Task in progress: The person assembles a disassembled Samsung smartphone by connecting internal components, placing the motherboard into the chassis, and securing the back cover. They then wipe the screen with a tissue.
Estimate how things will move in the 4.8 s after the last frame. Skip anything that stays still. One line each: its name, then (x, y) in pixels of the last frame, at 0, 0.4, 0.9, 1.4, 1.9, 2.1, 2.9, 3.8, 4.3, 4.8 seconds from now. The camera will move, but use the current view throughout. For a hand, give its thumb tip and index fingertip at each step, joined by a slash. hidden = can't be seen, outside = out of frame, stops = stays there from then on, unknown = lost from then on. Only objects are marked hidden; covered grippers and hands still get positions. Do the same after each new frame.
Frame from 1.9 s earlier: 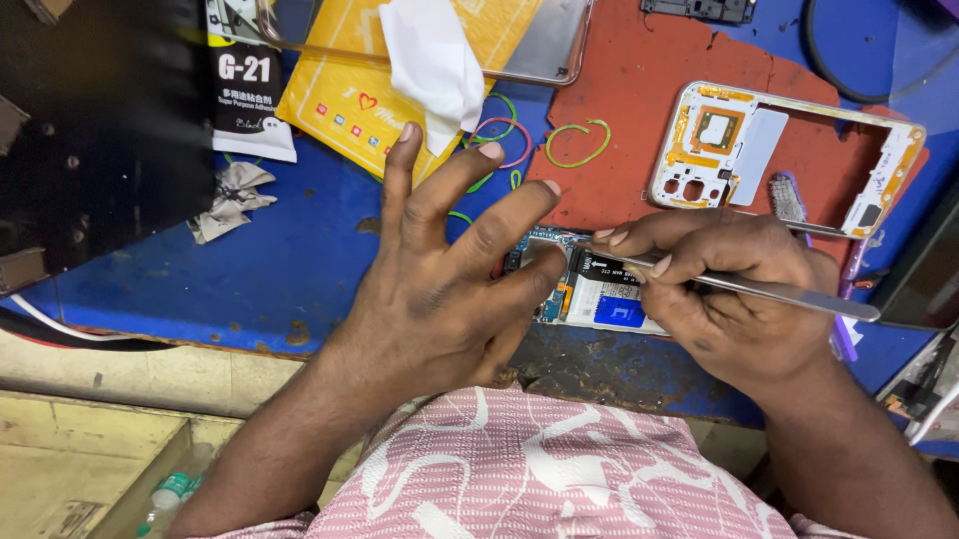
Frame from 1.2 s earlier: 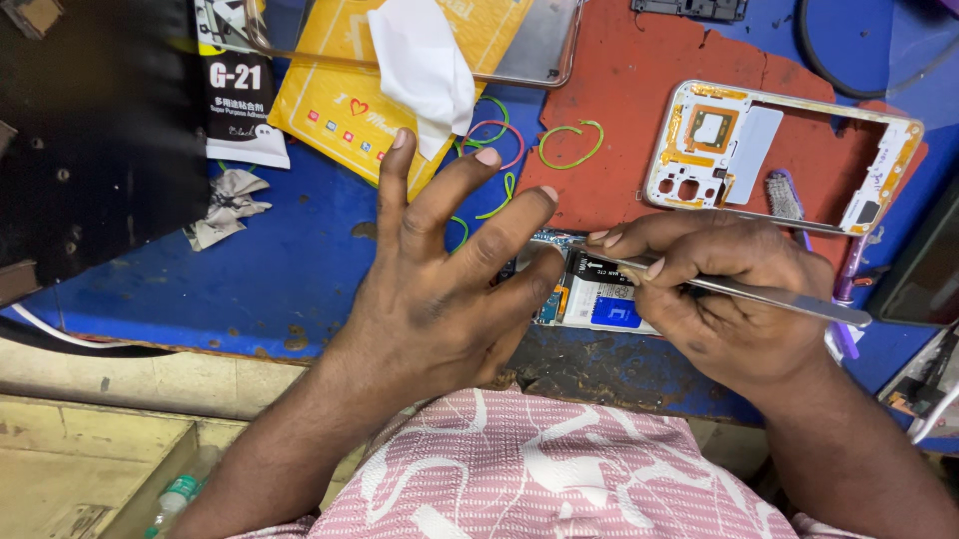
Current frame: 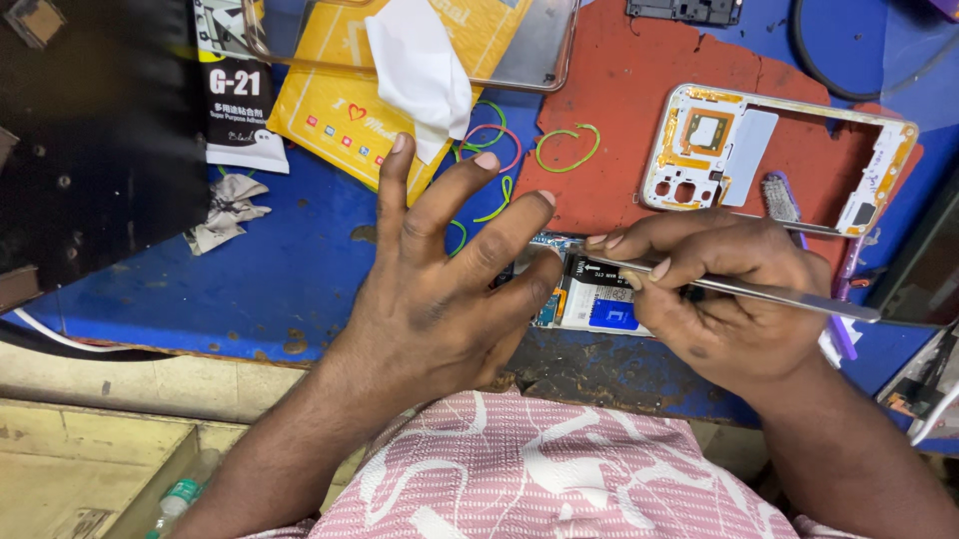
metal tweezers: (731, 286) (720, 289) (822, 256) (640, 289) (617, 314) (610, 309) hidden hidden hidden hidden
left hand: (529, 294)/(540, 273) (531, 292)/(540, 274) (535, 293)/(551, 266) (540, 290)/(556, 241) (515, 269)/(535, 224) (502, 251)/(519, 211) (491, 295)/(541, 245) (504, 303)/(554, 250) (504, 316)/(556, 256) (506, 308)/(552, 250)
right hand: (637, 281)/(677, 260) (634, 284)/(668, 265) (727, 242)/(776, 229) (601, 264)/(591, 232) (613, 265)/(561, 226) (622, 268)/(578, 228) (903, 288)/(891, 290) unknown

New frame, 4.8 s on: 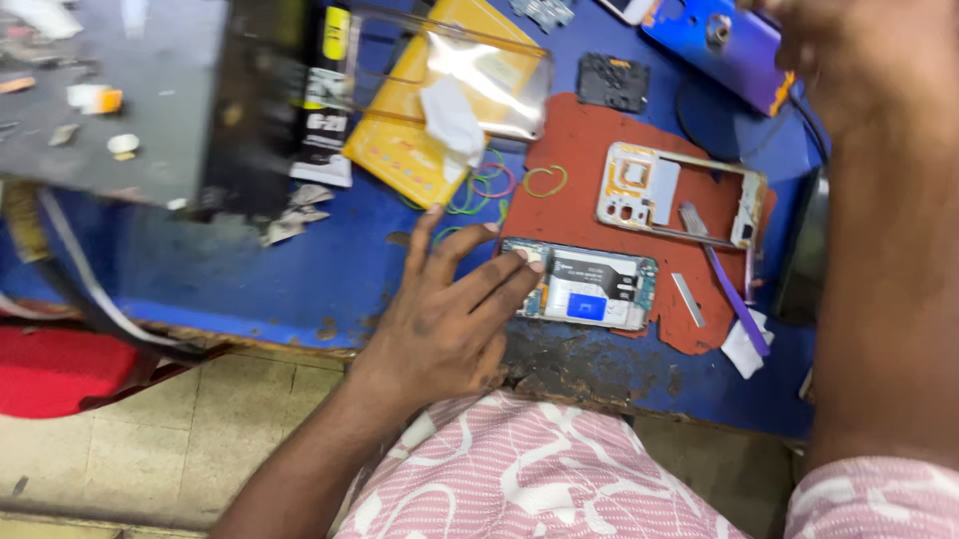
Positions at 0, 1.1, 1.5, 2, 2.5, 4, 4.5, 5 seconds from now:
metal tweezers: hidden hidden (575, 289) (551, 276) (569, 283) hidden hidden hidden
left hand: (495, 324)/(531, 268) (495, 305)/(494, 288) (478, 292)/(475, 265) (450, 281)/(460, 247) (468, 302)/(490, 261) (442, 300)/(473, 256) stops
right hand: (773, 24)/(784, 26) (564, 272)/(561, 253) (548, 286)/(540, 269) (526, 272)/(521, 252) (545, 266)/(532, 247) unknown

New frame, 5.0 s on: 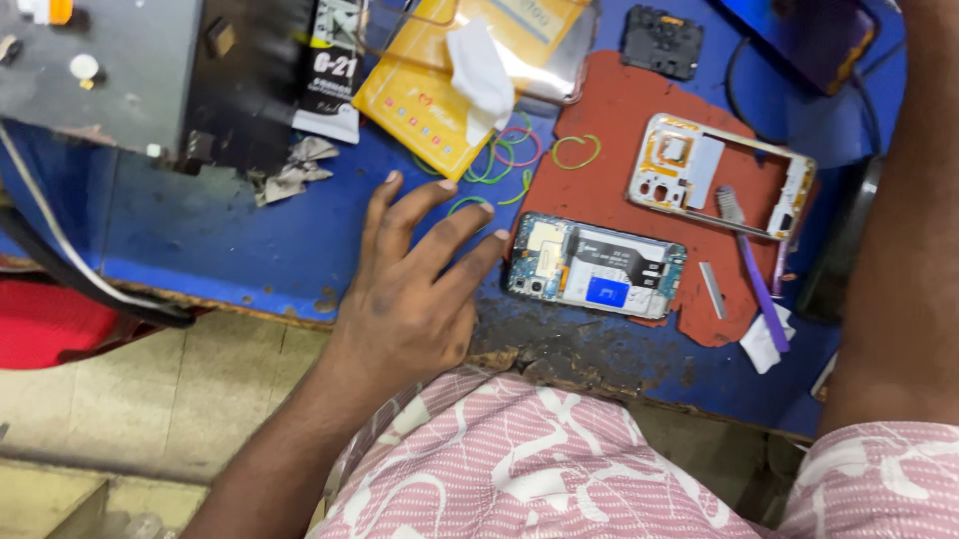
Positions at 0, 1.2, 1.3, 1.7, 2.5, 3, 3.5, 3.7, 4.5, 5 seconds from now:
metal tweezers: hidden (581, 331) (567, 332) (543, 340) (744, 340) (722, 344) (719, 346) (719, 347) (720, 350) (721, 333)
left hand: (465, 283)/(497, 238) (467, 284)/(495, 237) (467, 285)/(494, 238) (466, 289)/(497, 239) (521, 294)/(521, 273) (516, 292)/(515, 277) (512, 293)/(511, 280) (512, 300)/(512, 279) (511, 299)/(513, 282) (479, 283)/(491, 272)

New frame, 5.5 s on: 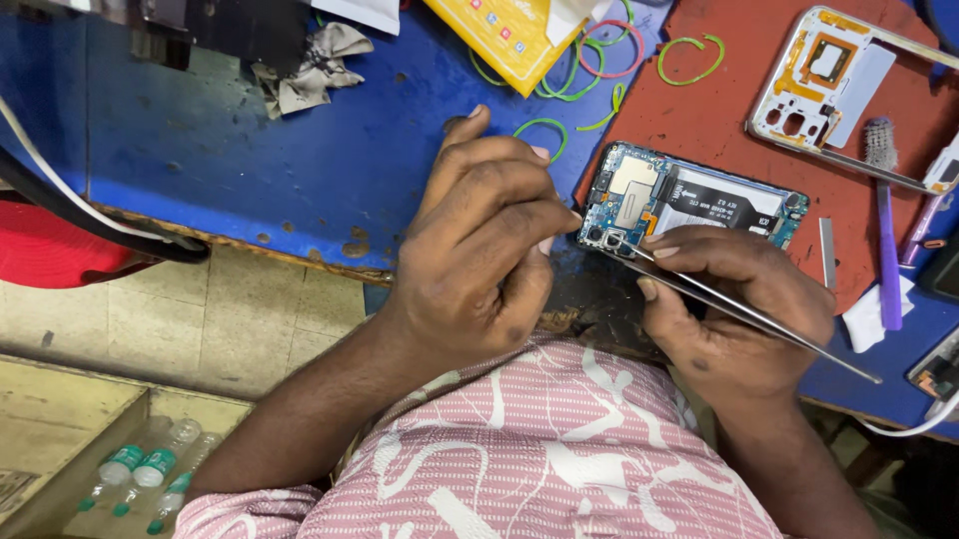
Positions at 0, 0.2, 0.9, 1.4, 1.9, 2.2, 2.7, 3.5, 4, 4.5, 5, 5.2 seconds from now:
metal tweezers: (746, 313) (740, 309) (744, 300) (744, 301) (748, 299) (749, 297) (749, 294) outside outside (868, 255) (954, 268) (954, 268)
left hand: (532, 237)/(563, 223) (535, 239)/(566, 224) (535, 247)/(568, 227) (532, 245)/(566, 225) (534, 246)/(568, 226) (536, 244)/(569, 227) (536, 244)/(570, 224) (586, 264)/(634, 146) (592, 264)/(652, 143) (594, 267)/(662, 144) (593, 258)/(668, 140) (569, 227)/(636, 140)
right hand: (646, 274)/(679, 251) (641, 267)/(671, 248) (650, 270)/(677, 245) (648, 267)/(674, 248) (649, 265)/(676, 248) (652, 264)/(675, 247) (652, 265)/(674, 251) outside (911, 274)/(942, 252) (832, 268)/(876, 242) outside outside

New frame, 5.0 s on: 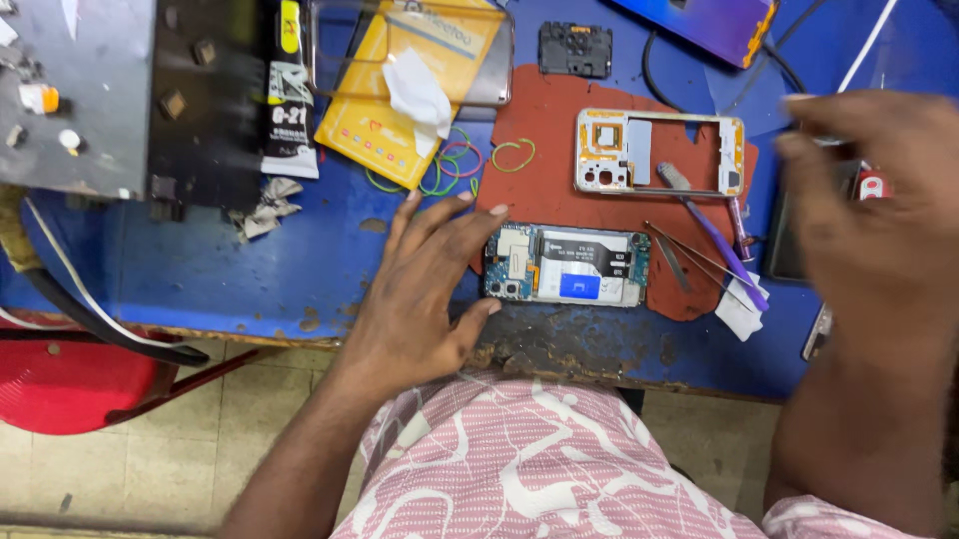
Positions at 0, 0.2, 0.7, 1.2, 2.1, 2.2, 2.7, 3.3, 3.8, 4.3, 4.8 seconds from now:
white phone midframe with orange tape: (659, 153) (659, 153) (659, 153) (659, 153) (659, 153) (659, 153) (659, 153) (683, 170) (720, 241) (828, 194) (830, 261)
left hand: (489, 303)/(497, 210) (463, 283)/(478, 214) (478, 297)/(509, 249) (481, 294)/(513, 246) (472, 290)/(503, 237) (472, 290)/(501, 238) (466, 292)/(500, 241) (451, 277)/(478, 236) (481, 295)/(519, 264) (460, 285)/(481, 268) (487, 311)/(521, 286)
right hand: (783, 172)/(792, 150) (876, 199)/(877, 185) (745, 285)/(748, 279) (743, 236)/(753, 231) (534, 31)/outside (534, 44)/(524, 3) (680, 182)/(674, 83) (675, 244)/(705, 127) (787, 267)/(714, 212) (926, 234)/(825, 184) (878, 342)/(777, 212)

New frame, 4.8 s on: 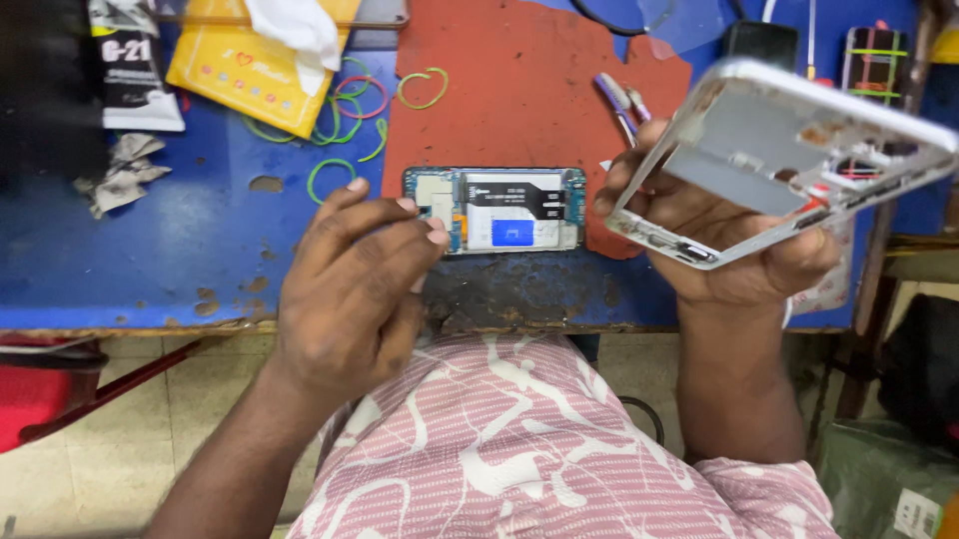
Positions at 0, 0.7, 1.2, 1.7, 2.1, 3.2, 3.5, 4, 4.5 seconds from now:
white phone midframe with orange tape: (764, 172) (504, 204) (500, 205) (500, 205) (498, 205) (494, 204) (495, 204) (496, 203) (578, 143)
left hand: (405, 268)/(435, 235) (408, 254)/(405, 182) (409, 258)/(417, 184) (412, 254)/(422, 191) (409, 255)/(421, 191) (403, 257)/(416, 193) (405, 257)/(418, 193) (405, 253)/(418, 185) (399, 249)/(400, 230)
right hand: (813, 254)/(708, 124) (512, 271)/(472, 222) (510, 273)/(470, 207) (508, 272)/(498, 220) (522, 260)/(486, 254) (518, 264)/(473, 256) (520, 266)/(475, 257) (520, 263)/(477, 256) (559, 220)/(552, 195)

